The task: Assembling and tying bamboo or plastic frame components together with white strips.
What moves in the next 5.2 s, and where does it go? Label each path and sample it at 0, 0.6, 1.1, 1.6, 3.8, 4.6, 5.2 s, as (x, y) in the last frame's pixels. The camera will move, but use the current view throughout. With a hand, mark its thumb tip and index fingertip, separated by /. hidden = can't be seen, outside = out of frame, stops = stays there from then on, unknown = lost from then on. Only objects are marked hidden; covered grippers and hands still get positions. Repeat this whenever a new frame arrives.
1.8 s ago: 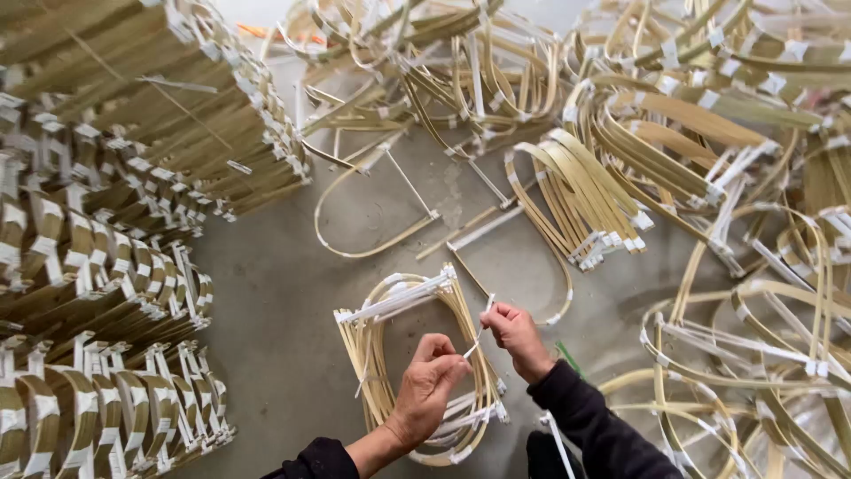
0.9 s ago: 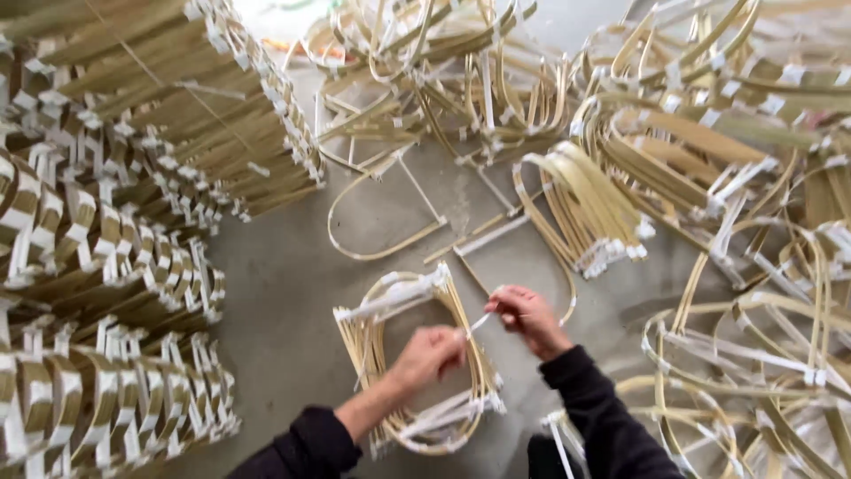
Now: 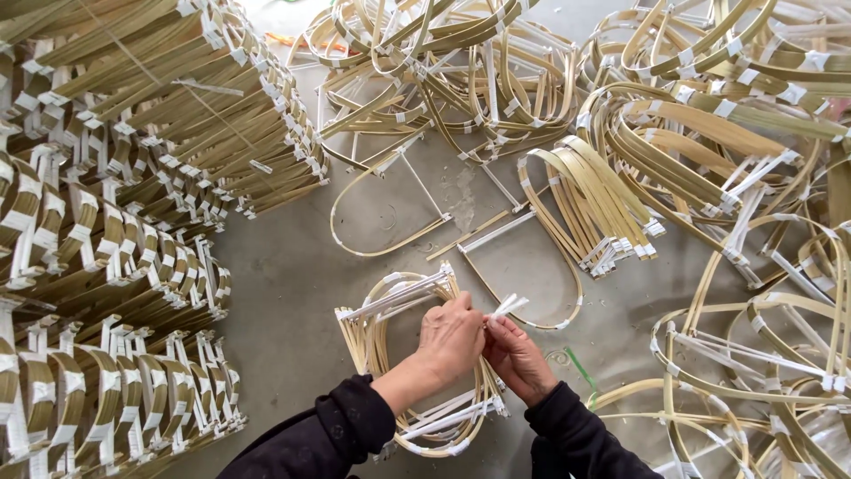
bundle of bamboo arch frames: (420, 362) (420, 362) (420, 362) (420, 362) outside outside hidden
short white tie strip: (503, 310) (486, 305) (478, 331) (482, 331) hidden hidden hidden
left hand: (484, 329)/(476, 331) (479, 329)/(474, 331) (473, 330)/(470, 329) (479, 334)/(470, 330) outside outside outside
right hand: (496, 322)/(487, 319) (492, 318)/(486, 316) (488, 334)/(479, 332) (495, 328)/(478, 328) (493, 222)/(491, 219) (447, 274)/(446, 275) outside

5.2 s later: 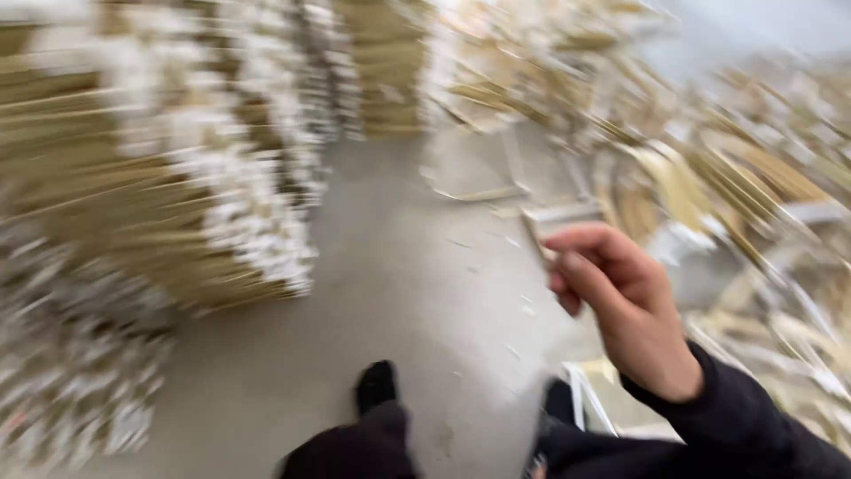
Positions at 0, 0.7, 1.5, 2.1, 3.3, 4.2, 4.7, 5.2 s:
long translucent white strip: hidden hidden hidden outside outside (547, 224) (521, 286) (520, 304)
bamboo arch frame with white crossbar: (572, 246) (572, 246) (572, 246) (572, 246) (572, 246) (572, 246) (572, 246) (593, 253)
left hand: (92, 178)/(82, 158) (480, 386)/(497, 386) (471, 382)/(478, 382) (466, 370)/(479, 371) (530, 365)/(556, 346) (523, 241)/(527, 254) (470, 274)/(468, 284) (463, 303)/(467, 309)
right hand: (572, 260)/(555, 244) outside outside outside outside (561, 231)/(557, 249) (576, 300)/(581, 308) (566, 271)/(572, 267)

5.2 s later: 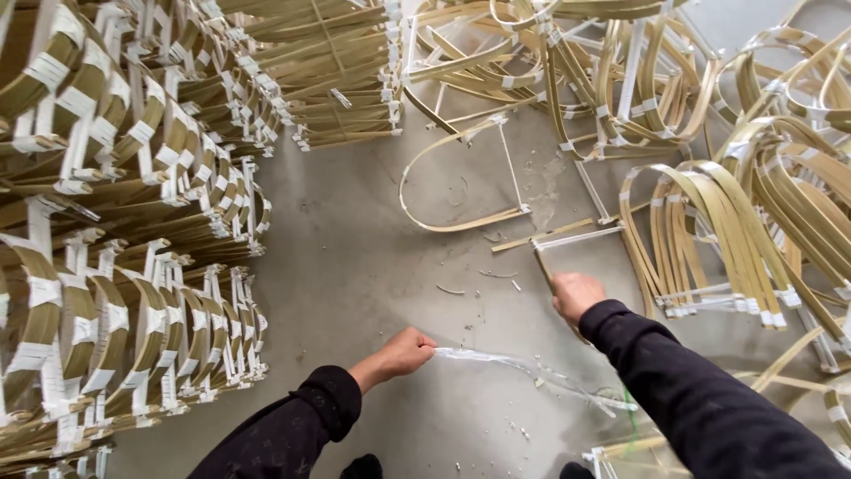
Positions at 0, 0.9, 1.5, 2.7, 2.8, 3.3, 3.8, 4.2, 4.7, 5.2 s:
long translucent white strip: (499, 359) (453, 336) stops
bamboo arch frame with white crossbar: (588, 282) (466, 337) (462, 334) hidden hidden hidden hidden hidden hidden hidden
bamboo arch frame with thin white crossbar: (463, 180) (463, 180) (459, 363) (462, 350) (462, 350) (462, 350) hidden hidden hidden hidden
bamboo arch frame with white crossbar: hidden hidden hidden hidden hidden (667, 231) (583, 188) (539, 205) (697, 139) (522, 273)
bamboo arch frame with white crossbar: hidden hidden hidden hidden hidden (674, 224) (494, 283) (487, 279) (690, 391) (596, 462)
bamboo arch frame with white crossbar: hidden hidden hidden hidden hidden (658, 262) (585, 461) stops
left hand: (430, 353)/(435, 358) (424, 347)/(413, 320) (386, 304)/(403, 319) (402, 327)/(409, 331) (418, 344)/(407, 333) (416, 355)/(408, 330) (417, 342)/(409, 323) (456, 302)/(451, 304) (592, 369)/(617, 337) outside
right hand: (554, 297)/(561, 290) (511, 239)/(490, 213) (524, 341)/(507, 337) (521, 333)/(518, 334) (575, 288)/(572, 268) (723, 200)/(731, 193) (656, 216)/(657, 207) (630, 228)/(623, 217) (834, 254)/(819, 265) (581, 326)/(582, 317)

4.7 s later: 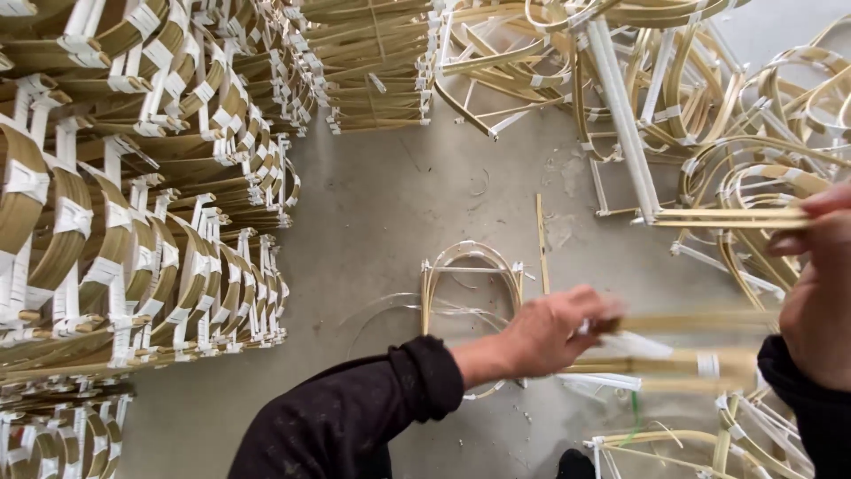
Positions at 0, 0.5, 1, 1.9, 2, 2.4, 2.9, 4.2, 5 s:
bamboo arch frame with white crossbar: (705, 120) (537, 246) (473, 326) hidden hidden hidden hidden hidden hidden
bamboo arch frame with white crossbar: (685, 339) (595, 431) (580, 426) (470, 330) (474, 325) (474, 325) hidden hidden hidden
bamboo arch frame with white crossbar: (596, 379) (596, 379) (596, 379) (596, 379) (596, 379) (615, 451) (534, 390) (463, 316) hidden
nested bunch of bamboo arch frames: (765, 226) (765, 226) (765, 226) (765, 226) (765, 226) (765, 226) (765, 226) (646, 191) (613, 262)
left hand: (597, 340)/(622, 310) (528, 476)/(534, 473) outside/(503, 471) (431, 357)/(413, 319) (420, 341)/(411, 304) (426, 332)/(417, 294) (402, 279)/(404, 273) (412, 310)/(405, 277) (416, 296)/(426, 303)
right hand: (826, 231)/(812, 242) (589, 299)/(591, 289) (544, 327)/(542, 295) (600, 380)/(597, 369) (591, 383)/(590, 382) (601, 404)/(614, 414) (561, 377)/(539, 343) (667, 259)/(662, 250) (569, 254)/(579, 221)

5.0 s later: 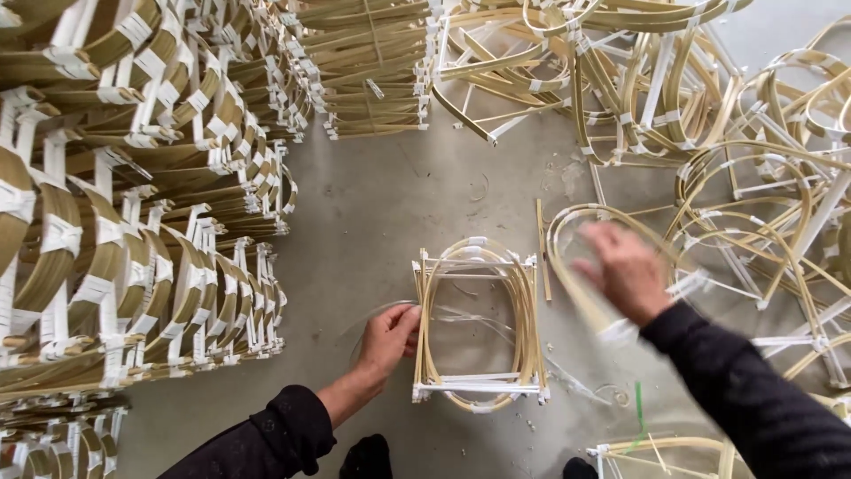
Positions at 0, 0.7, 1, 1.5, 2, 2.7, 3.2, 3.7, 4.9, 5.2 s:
nested bunch of bamboo arch frames: (618, 273) (593, 309) (621, 238) (609, 197) (541, 256) (546, 312) (491, 337) (491, 337) hidden hidden
bamboo arch frame with white crossbar: hidden hidden hidden hidden hidden (325, 153) (430, 304) (484, 333) (485, 330) hidden
bamboo arch frame with white crossbar: hidden hidden hidden hidden hidden hidden (746, 310) (737, 287) (667, 313) (503, 364)
left hand: (417, 310)/(426, 315) (408, 294)/(410, 286) (456, 284)/(455, 265) (575, 312)/(580, 304) (556, 289)/(557, 250) (421, 275)/(397, 197) (501, 461)/(503, 379) (449, 323)/(431, 268) (412, 265)/(423, 263) (391, 257)/(399, 243)
right hand: (572, 264)/(582, 230) (553, 348)/(555, 339) (652, 267)/(646, 255) (650, 269)/(633, 245) (569, 300)/(560, 283) (605, 234)/(596, 217) (529, 227)/(531, 200) (663, 305)/(681, 297) (623, 293)/(638, 276) (580, 312)/(582, 307)

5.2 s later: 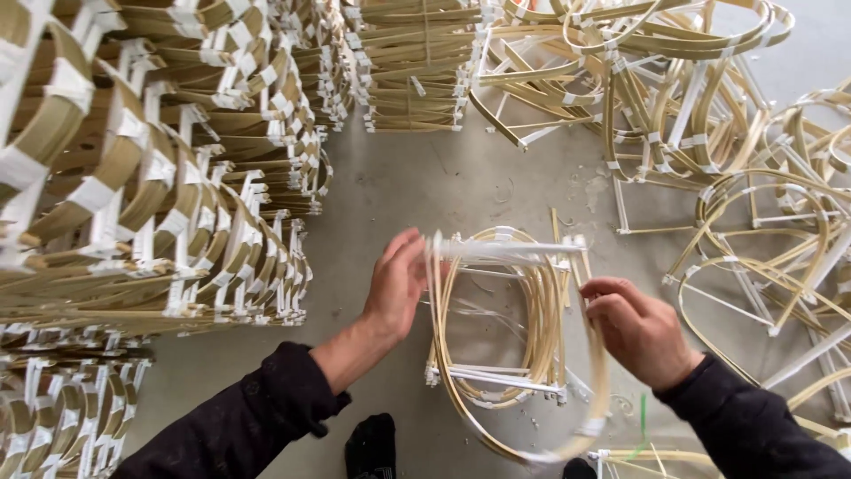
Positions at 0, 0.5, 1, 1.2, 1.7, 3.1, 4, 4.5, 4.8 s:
long translucent white strip: (481, 311) (481, 311) (481, 311) (481, 311) (481, 311) (428, 292) (452, 300) (457, 306) (469, 298)
bamboo arch frame with white crossbar: (516, 346) (500, 331) (508, 316) (507, 309) (509, 324) (515, 322) stops
left hand: (418, 243)/(424, 234) (457, 299)/(447, 262) (452, 273)/(446, 273) (447, 273)/(464, 276) (432, 297)/(445, 317) (433, 328)/(438, 328) (438, 309)/(447, 307) (462, 312)/(462, 315) (473, 307)/(464, 319)
right hand: (590, 312)/(592, 307) (581, 329)/(578, 299) (585, 301)/(559, 297) (582, 292)/(541, 295) (567, 316)/(547, 318) (491, 325)/(493, 324) (490, 322)/(481, 314) (471, 311)/(463, 301) (480, 292)/(472, 284)

